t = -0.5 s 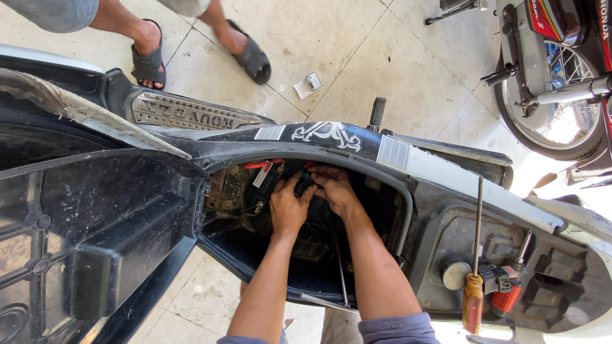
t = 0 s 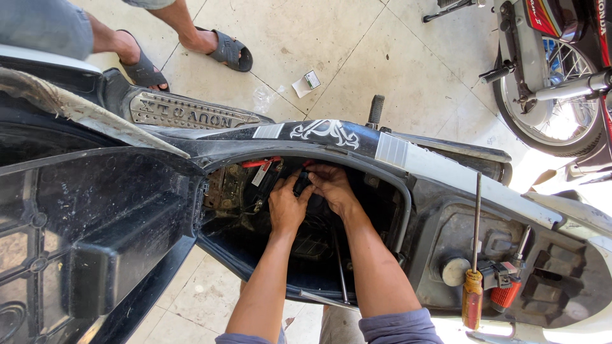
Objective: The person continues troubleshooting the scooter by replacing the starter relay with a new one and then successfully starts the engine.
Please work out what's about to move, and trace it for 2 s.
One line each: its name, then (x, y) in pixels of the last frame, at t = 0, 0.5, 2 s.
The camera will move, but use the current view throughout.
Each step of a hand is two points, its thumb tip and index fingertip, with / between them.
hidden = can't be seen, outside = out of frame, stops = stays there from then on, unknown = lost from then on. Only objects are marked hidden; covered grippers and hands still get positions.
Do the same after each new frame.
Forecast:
left hand: (313, 189)/(299, 176) (313, 189)/(300, 179) (303, 197)/(298, 175)
right hand: (306, 176)/(307, 171) (306, 174)/(307, 168) (298, 197)/(303, 174)

